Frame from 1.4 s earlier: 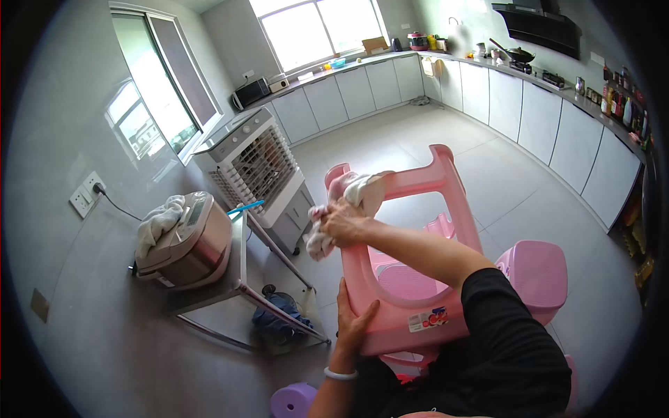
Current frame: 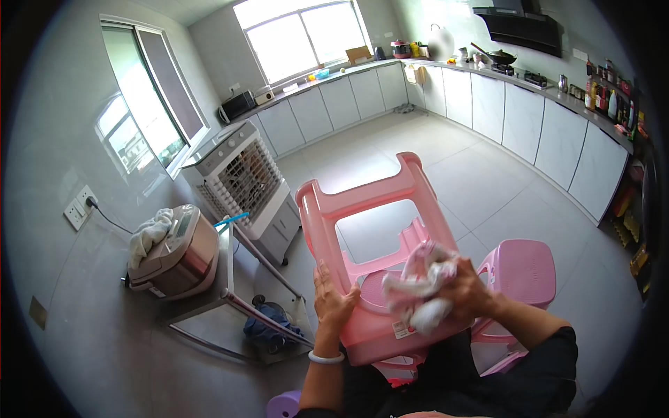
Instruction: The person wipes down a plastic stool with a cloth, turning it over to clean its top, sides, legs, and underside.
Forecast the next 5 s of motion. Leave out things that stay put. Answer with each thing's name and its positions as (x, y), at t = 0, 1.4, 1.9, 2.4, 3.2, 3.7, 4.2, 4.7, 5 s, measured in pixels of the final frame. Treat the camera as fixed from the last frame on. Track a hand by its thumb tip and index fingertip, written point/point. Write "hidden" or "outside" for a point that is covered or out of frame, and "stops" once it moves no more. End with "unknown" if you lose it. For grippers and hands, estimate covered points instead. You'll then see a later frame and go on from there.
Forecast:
pink plastic stool: (385, 261) (388, 257) (389, 257) (389, 257) (390, 255) (394, 257) (395, 264) (386, 275) (388, 278)
white and pink cloth: (421, 284) (448, 195) (432, 259) (425, 260) (478, 294) (443, 209) (481, 264) (474, 236) (427, 160)
left hand: (356, 284)/(320, 261) (353, 284)/(322, 259) (353, 283)/(323, 258) (359, 278)/(325, 257) (355, 281)/(323, 257) (357, 281)/(329, 254) (354, 290)/(326, 260) (340, 310)/(313, 276) (345, 309)/(318, 274)
right hand: (435, 308)/(427, 293) (435, 206)/(436, 196) (431, 235)/(430, 225) (441, 260)/(437, 251) (468, 304)/(468, 291) (448, 222)/(445, 206) (471, 276)/(464, 271) (459, 259)/(465, 240) (429, 177)/(430, 157)

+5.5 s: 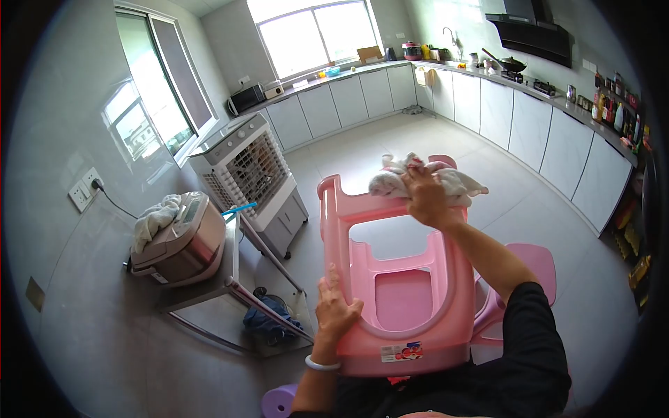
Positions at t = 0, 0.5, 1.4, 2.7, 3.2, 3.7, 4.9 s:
white and pink cloth: (423, 181) (352, 220) (354, 226) (358, 217) (374, 188) (385, 192) (420, 192)
left hand: (356, 300)/(330, 265) (359, 302)/(330, 266) (418, 261)/(406, 237) (458, 238)/(445, 246) (446, 205)/(436, 190) (357, 193)/(328, 186) (359, 256)/(334, 228)
right hand: (403, 194)/(400, 176) (343, 256)/(321, 243) (344, 262)/(325, 250) (346, 242)/(329, 231) (372, 207)/(364, 190) (364, 225)/(355, 208) (432, 202)/(420, 193)

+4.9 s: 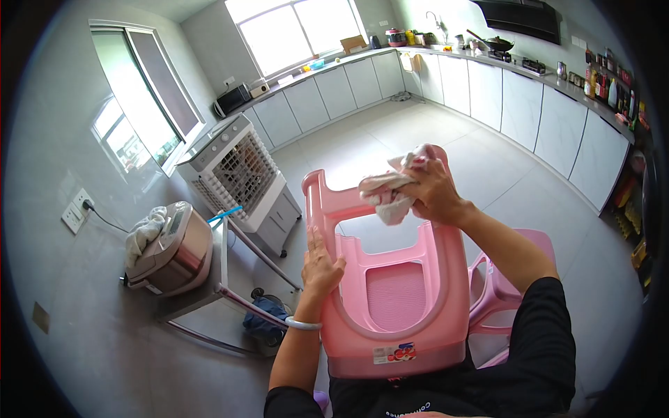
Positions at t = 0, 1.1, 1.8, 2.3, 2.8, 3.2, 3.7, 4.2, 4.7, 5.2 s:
white and pink cloth: (397, 186) (446, 268) (444, 208) (464, 182) (481, 255) (487, 299) (481, 258) (464, 211) (458, 210) (447, 208)
right hand: (411, 195)/(397, 187) (459, 294)/(450, 273) (459, 234)/(449, 210) (462, 190)/(458, 183) (453, 248)/(445, 249) (474, 291)/(466, 295) (481, 258)/(476, 254) (441, 209)/(438, 202) (461, 288)/(457, 285) (454, 240)/(453, 219)

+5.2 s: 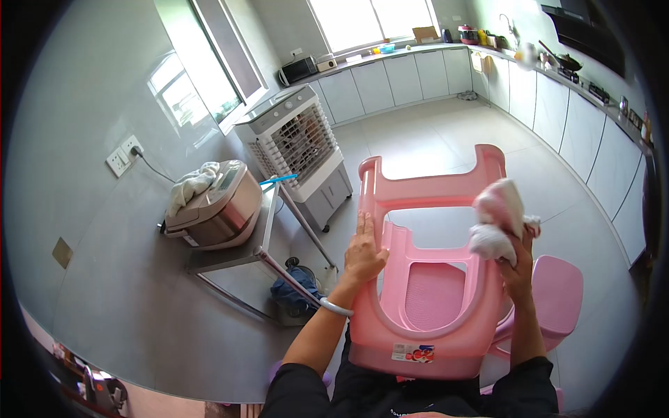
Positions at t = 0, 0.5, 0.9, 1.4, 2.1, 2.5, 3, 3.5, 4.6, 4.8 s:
white and pink cloth: (501, 220) (478, 174) (481, 177) (469, 177) (383, 206) (374, 286) (427, 346) (476, 299) (497, 270) (505, 303)
left hand: (383, 249)/(366, 215) (382, 248)/(369, 213) (385, 247)/(373, 211) (382, 248)/(368, 214) (335, 229)/(344, 225) (342, 228)/(359, 219) (394, 254)/(372, 220) (386, 258)/(369, 220) stops
right hand: (500, 254)/(503, 233) (480, 188)/(473, 170) (484, 194)/(481, 176) (455, 196)/(455, 176) (354, 236)/(348, 218) (373, 325)/(351, 317) (440, 377)/(419, 371) (470, 329)/(480, 310) (483, 301)/(497, 280) (487, 329)/(504, 315)

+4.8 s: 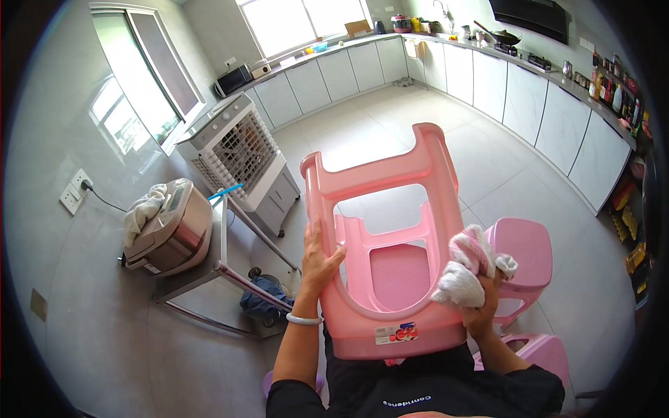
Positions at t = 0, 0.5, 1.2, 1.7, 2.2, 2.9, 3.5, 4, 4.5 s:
pink plastic stool: (387, 246) (387, 248) (367, 241) (370, 246) (365, 242) (365, 235) (374, 240) (357, 224) (356, 232)
white and pink cloth: (470, 266) (485, 283) (477, 241) (397, 339) (497, 244) (463, 230) (479, 252) (469, 223) (455, 270)
left hand: (344, 249)/(316, 218) (309, 260)/(327, 258) (301, 257)/(317, 251) (304, 257)/(317, 254) (305, 258)/(321, 250) (284, 221)/(302, 221) (285, 214)/(300, 209) (243, 225)/(268, 210) (270, 282)/(290, 278)
right hand: (459, 294)/(472, 278) (480, 297)/(483, 279) (475, 249)/(479, 237) (409, 324)/(397, 320) (509, 241)/(500, 229) (461, 243)/(461, 225) (478, 249)/(466, 239) (473, 231)/(457, 212) (454, 283)/(448, 260)

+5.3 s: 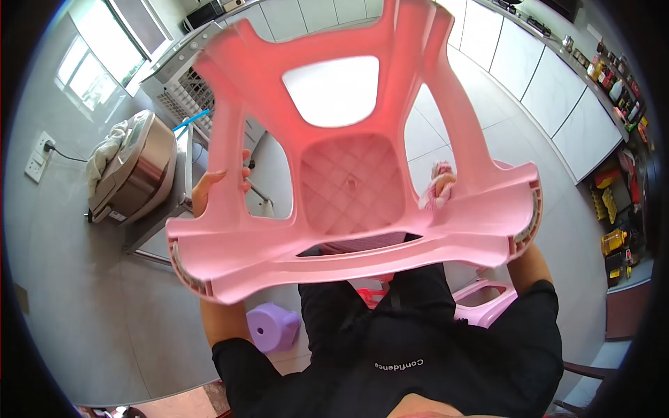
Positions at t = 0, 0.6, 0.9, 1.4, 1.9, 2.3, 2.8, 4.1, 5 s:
pink plastic stool: (350, 167) (344, 180) (353, 200) (379, 199) (373, 187) (374, 190) (373, 196) (379, 195) (378, 193)
white and pink cloth: (439, 183) (440, 179) (514, 188) (404, 216) (366, 146) (340, 165) (351, 241) (417, 216) (341, 251)
left hand: (223, 171)/(243, 153) (265, 221)/(265, 202) (267, 247)/(279, 234) (295, 243)/(302, 228) (304, 247)/(306, 240) (306, 250)/(310, 246) stops
right hand: (449, 208)/(443, 197) (448, 179)/(441, 178) (506, 187)/(513, 173) (399, 232)/(397, 199) (364, 162)/(372, 145) (335, 176)/(337, 160) (337, 256)/(329, 241) (422, 237)/(422, 221) (341, 279)/(334, 265)

